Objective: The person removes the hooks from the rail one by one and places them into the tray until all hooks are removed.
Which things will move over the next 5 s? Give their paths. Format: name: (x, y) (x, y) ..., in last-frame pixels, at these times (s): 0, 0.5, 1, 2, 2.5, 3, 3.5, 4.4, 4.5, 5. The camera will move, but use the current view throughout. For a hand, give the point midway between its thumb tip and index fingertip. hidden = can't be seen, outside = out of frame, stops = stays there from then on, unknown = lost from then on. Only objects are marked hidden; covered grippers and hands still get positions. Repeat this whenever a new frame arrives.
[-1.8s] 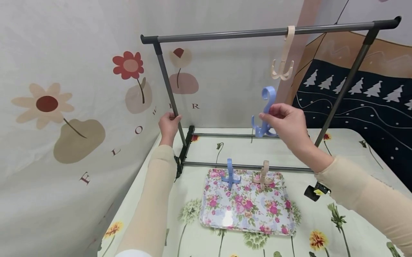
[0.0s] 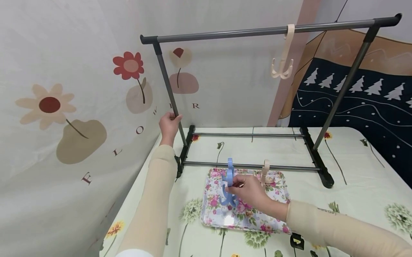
blue plastic hook: (228, 190) (228, 196) (227, 198) stops
right hand: (222, 191) (221, 196) (221, 198) (226, 194) (234, 179) (247, 147) (259, 119) (280, 75) (282, 69) (286, 52)

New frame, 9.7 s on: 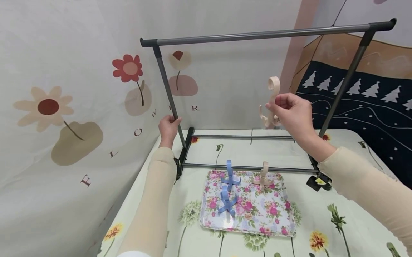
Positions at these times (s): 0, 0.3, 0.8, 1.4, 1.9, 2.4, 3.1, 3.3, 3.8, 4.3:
beige plastic hook: (272, 104) (272, 114) (269, 134) (267, 154) (264, 170) (262, 183) (260, 195) (260, 196) stops
right hand: (265, 102) (265, 113) (263, 133) (260, 154) (257, 169) (254, 184) (253, 195) (253, 197) (253, 196) (256, 195)

